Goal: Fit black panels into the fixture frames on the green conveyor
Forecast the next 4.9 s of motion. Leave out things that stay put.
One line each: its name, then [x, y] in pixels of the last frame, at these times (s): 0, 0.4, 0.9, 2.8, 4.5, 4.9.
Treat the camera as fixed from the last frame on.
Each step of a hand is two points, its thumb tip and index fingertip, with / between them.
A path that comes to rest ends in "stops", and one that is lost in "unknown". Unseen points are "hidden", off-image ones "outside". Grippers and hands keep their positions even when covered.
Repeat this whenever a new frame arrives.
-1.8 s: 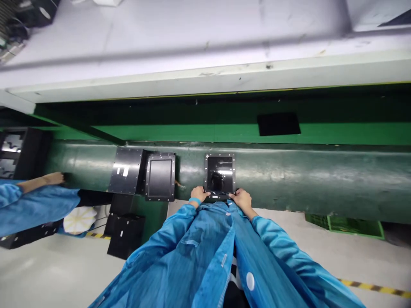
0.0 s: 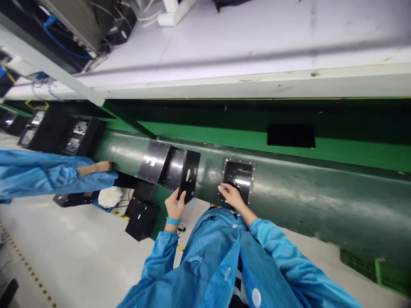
glossy black panel: [291, 136] [291, 136] [291, 136] hidden [235, 124] [229, 159]
black fixture cover plate: [189, 176] [236, 185] [238, 185] hidden [325, 200] [325, 200]
left hand: [186, 191]/[185, 185] [224, 186]/[224, 184] [221, 189]/[221, 184] unknown
right hand: [220, 187]/[220, 186] [254, 186]/[252, 192] [254, 188]/[253, 189] unknown

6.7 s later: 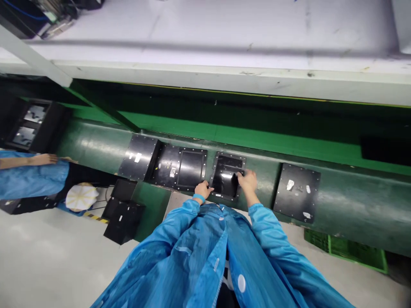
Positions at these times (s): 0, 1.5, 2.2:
glossy black panel: [226, 181] [234, 177] [234, 177]
black fixture frame: [227, 177] [237, 177] [235, 174]
left hand: [213, 189]/[209, 187] [216, 186]/[214, 185] [225, 163]/[222, 159]
right hand: [237, 174]/[244, 172] [243, 192]/[247, 192] [243, 166]/[245, 164]

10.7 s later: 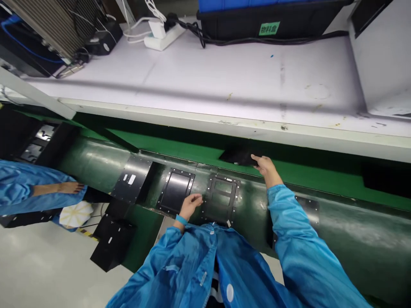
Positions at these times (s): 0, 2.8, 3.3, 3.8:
glossy black panel: [239, 155] [215, 237] [196, 226] [189, 242]
left hand: [202, 198]/[202, 197] [199, 217]/[206, 212] [192, 213]/[196, 208] [180, 199]/[188, 205]

